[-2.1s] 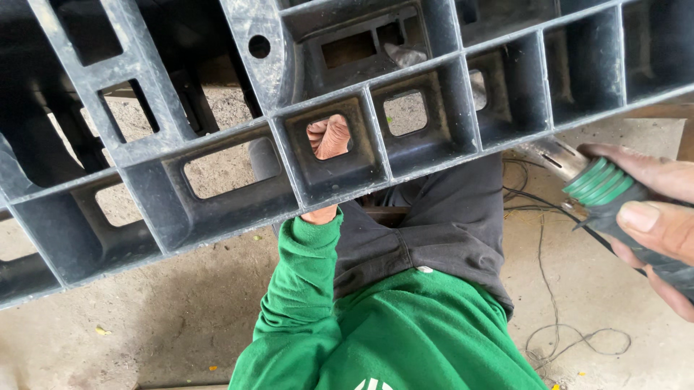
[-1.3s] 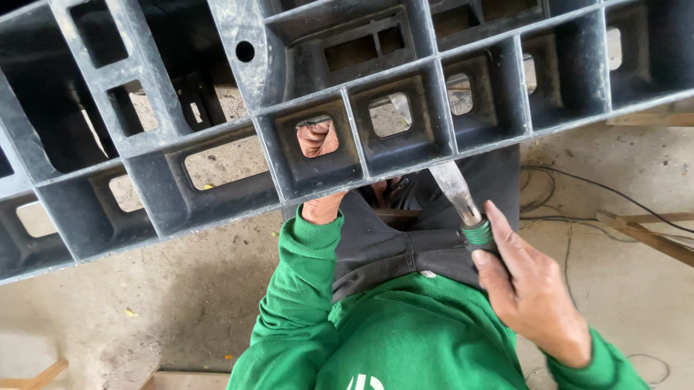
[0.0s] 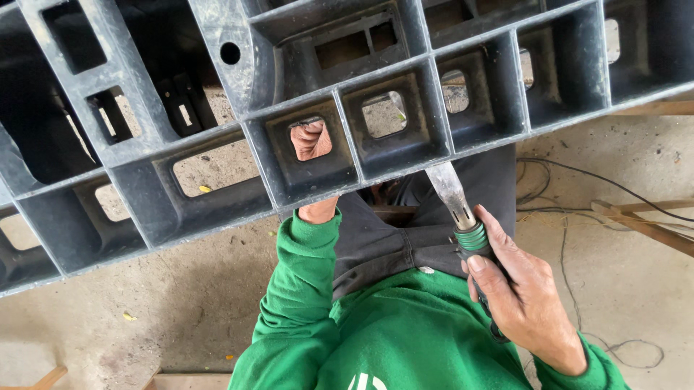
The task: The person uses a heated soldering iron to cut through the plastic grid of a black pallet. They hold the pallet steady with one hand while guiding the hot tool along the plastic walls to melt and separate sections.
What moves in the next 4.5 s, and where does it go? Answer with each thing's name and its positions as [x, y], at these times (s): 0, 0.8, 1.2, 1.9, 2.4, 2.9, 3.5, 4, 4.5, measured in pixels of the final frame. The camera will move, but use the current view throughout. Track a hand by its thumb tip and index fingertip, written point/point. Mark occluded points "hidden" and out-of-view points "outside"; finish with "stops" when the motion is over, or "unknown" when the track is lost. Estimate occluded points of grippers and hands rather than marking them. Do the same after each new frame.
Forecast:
green-collared soldering iron with flat blade: [472, 237] [469, 234] [463, 247] [466, 238] [477, 234] [480, 223] [463, 231] [469, 227] [479, 227]
left hand: [329, 126]/[316, 138] [323, 135]/[316, 129] [320, 131]/[310, 120] [332, 124]/[332, 126] [333, 127]/[333, 129] [355, 133]/[357, 118] [352, 131]/[357, 104] [354, 133]/[354, 105] [357, 132]/[360, 107]
right hand: [475, 261]/[480, 210] [469, 254]/[478, 207] [467, 272]/[476, 221] [468, 266]/[481, 209] [478, 259]/[486, 207] [482, 247]/[490, 198] [461, 251]/[473, 205] [469, 247]/[479, 201] [478, 247]/[487, 201]

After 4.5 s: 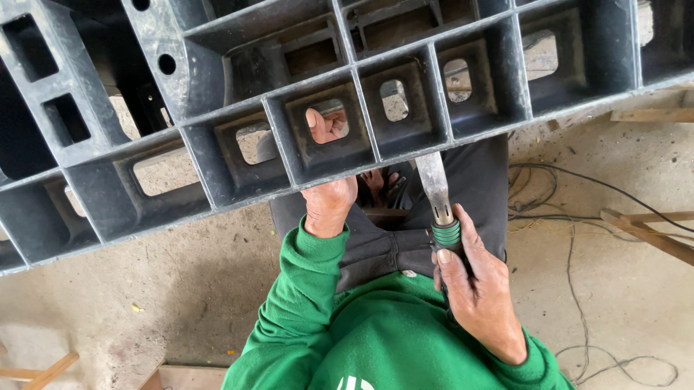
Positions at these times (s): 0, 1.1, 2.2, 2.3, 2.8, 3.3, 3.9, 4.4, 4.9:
green-collared soldering iron with flat blade: [447, 233] [450, 242] [424, 241] [424, 241] [425, 238] [447, 243] [490, 216] [445, 239] [425, 250]
left hand: [324, 137]/[326, 113] [329, 140]/[324, 107] [308, 134]/[309, 126] [307, 133]/[312, 121] [310, 136]/[305, 123] [311, 134]/[316, 117] [307, 126]/[325, 124] [305, 128]/[312, 131] [307, 129]/[313, 127]
right hand: [444, 253]/[456, 208] [453, 263]/[455, 216] [424, 262]/[432, 215] [423, 261]/[430, 215] [423, 256]/[435, 213] [451, 269]/[459, 215] [503, 254]/[501, 189] [448, 269]/[457, 212] [426, 275]/[433, 226]

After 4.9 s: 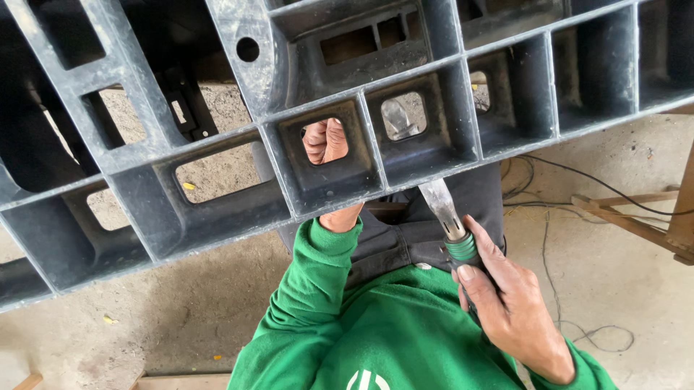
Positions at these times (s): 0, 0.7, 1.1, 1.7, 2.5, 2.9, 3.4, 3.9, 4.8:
green-collared soldering iron with flat blade: [462, 246] [467, 244] [460, 244] [484, 237] [569, 208] [598, 184] [526, 220] [473, 230] [469, 233]
left hand: [334, 125]/[340, 123] [333, 128]/[337, 129] [333, 125]/[339, 128] [330, 128]/[335, 121] [329, 131]/[324, 128] [331, 130]/[327, 128] [350, 155]/[349, 140] [427, 205]/[418, 175] [452, 181]/[415, 144]
right hand: [466, 271]/[469, 222] [470, 268]/[475, 216] [464, 271]/[470, 218] [487, 268]/[499, 206] [595, 232]/[568, 184] [614, 209]/[599, 162] [537, 246]/[533, 190] [477, 256]/[484, 203] [471, 251]/[477, 205]

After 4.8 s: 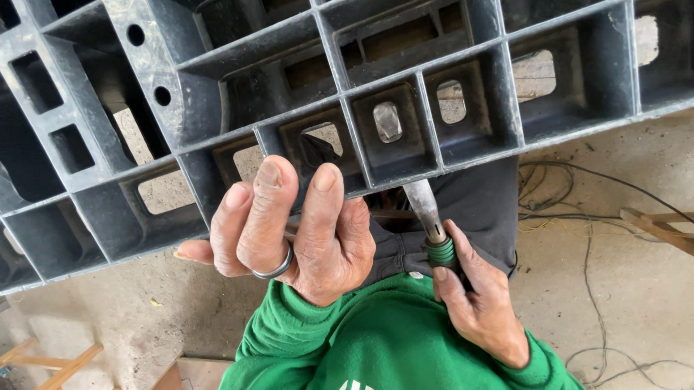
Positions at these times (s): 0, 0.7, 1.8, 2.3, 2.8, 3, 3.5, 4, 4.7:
green-collared soldering iron with flat blade: [440, 250] [447, 240] [449, 244] [459, 250] [481, 252] [484, 243] [486, 240] [434, 248] [438, 253]
left hand: [364, 206]/[333, 170] [365, 207]/[334, 172] [365, 206]/[336, 175] [322, 199]/[327, 189] [328, 210]/[329, 193] [323, 223]/[329, 193] [322, 221]/[335, 198] [316, 213]/[329, 197] [318, 156]/[324, 128]
right hand: [442, 268]/[450, 223] [444, 257]/[459, 213] [449, 266]/[459, 217] [465, 276]/[462, 221] [487, 283]/[489, 224] [498, 283]/[495, 222] [507, 275]/[494, 215] [438, 272]/[446, 216] [438, 274]/[450, 226]

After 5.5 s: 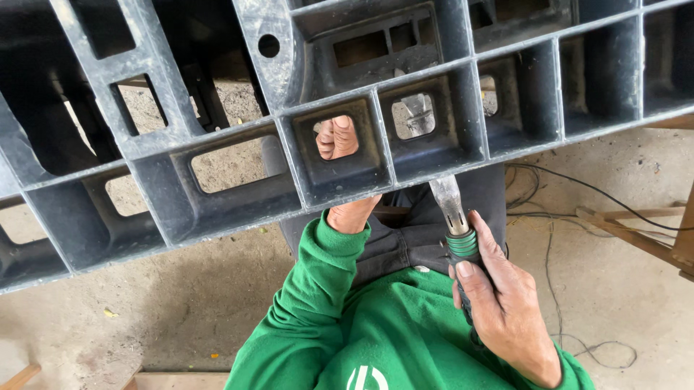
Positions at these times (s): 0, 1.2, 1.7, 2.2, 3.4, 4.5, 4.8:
green-collared soldering iron with flat blade: [462, 244] [461, 246] [471, 245] [465, 255] [481, 234] [489, 230] [491, 234]
left hand: [342, 120]/[357, 117] [344, 124]/[356, 120] [345, 122]/[360, 123] [341, 125]/[358, 114] [357, 145]/[358, 106] [358, 118]/[375, 101] [363, 113]/[395, 94]
right hand: [464, 267]/[473, 215] [460, 268]/[472, 218] [470, 270]/[486, 212] [461, 278]/[477, 227] [476, 265]/[495, 207] [486, 253]/[497, 203] [492, 261]/[498, 208]

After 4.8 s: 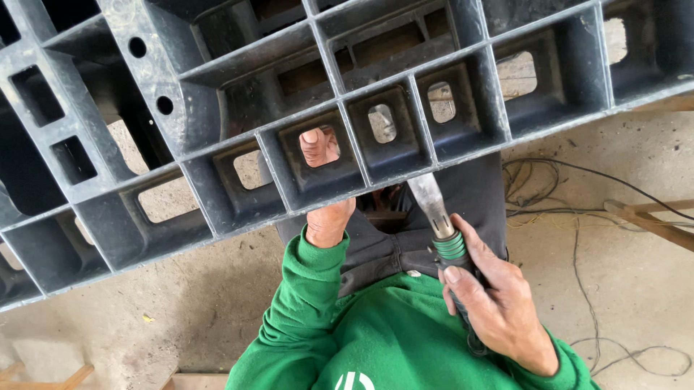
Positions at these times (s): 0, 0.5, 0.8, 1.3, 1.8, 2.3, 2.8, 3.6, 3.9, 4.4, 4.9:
green-collared soldering iron with flat blade: [450, 245] [454, 245] [452, 249] [478, 239] [514, 212] [476, 238] [427, 242] [418, 241] [435, 235] [435, 242] [449, 243]
left hand: [309, 138]/[344, 116] [313, 141]/[332, 125] [316, 149]/[326, 126] [330, 151]/[327, 129] [322, 152]/[324, 134] [312, 150]/[314, 134] [316, 186]/[338, 172] [413, 247]/[435, 227] [431, 240]/[450, 222] [434, 248]/[453, 228] [447, 248]/[461, 242]
right hand: [451, 272]/[457, 218] [454, 272]/[461, 218] [451, 272]/[457, 221] [491, 274]/[481, 212] [541, 246]/[522, 193] [486, 273]/[489, 212] [427, 257]/[434, 215] [422, 263]/[431, 219] [434, 252]/[449, 210] [441, 264]/[444, 218] [456, 274]/[458, 221]

